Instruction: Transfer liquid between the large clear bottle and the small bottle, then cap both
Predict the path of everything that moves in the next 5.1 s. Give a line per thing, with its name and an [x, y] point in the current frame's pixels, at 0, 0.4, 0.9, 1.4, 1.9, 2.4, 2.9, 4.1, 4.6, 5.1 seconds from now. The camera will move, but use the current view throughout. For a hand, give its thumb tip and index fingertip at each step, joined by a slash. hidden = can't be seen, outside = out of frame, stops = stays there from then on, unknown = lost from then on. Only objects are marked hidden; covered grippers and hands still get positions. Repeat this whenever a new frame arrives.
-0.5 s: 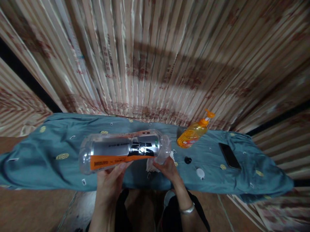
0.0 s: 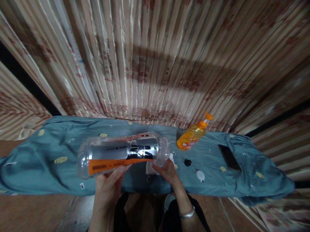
right hand: [154, 164]/[155, 157] [152, 164]/[157, 154] [153, 164]/[159, 151] [152, 163]/[157, 152] [153, 162]/[157, 154] [153, 162]/[156, 157] stops

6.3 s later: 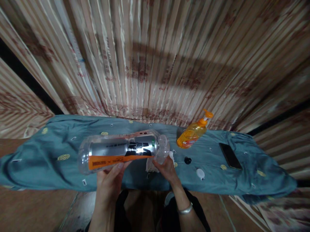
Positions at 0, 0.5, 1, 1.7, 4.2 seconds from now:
left hand: [122, 160]/[117, 155] [122, 160]/[116, 153] [123, 160]/[118, 165] [120, 159]/[116, 154] [118, 161]/[116, 161]

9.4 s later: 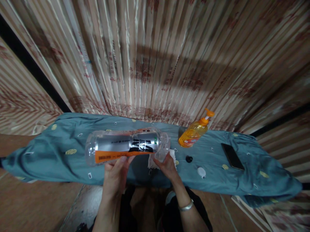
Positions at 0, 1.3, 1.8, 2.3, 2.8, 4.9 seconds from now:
left hand: [127, 154]/[117, 170] [128, 154]/[121, 162] [128, 154]/[119, 166] [127, 154]/[119, 170] [127, 154]/[126, 156] [125, 153]/[124, 151]

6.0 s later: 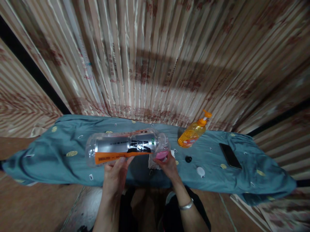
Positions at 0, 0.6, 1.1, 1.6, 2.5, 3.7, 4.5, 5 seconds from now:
left hand: [124, 155]/[118, 167] [127, 155]/[120, 167] [128, 155]/[121, 168] [127, 155]/[121, 167] [128, 154]/[126, 162] unknown

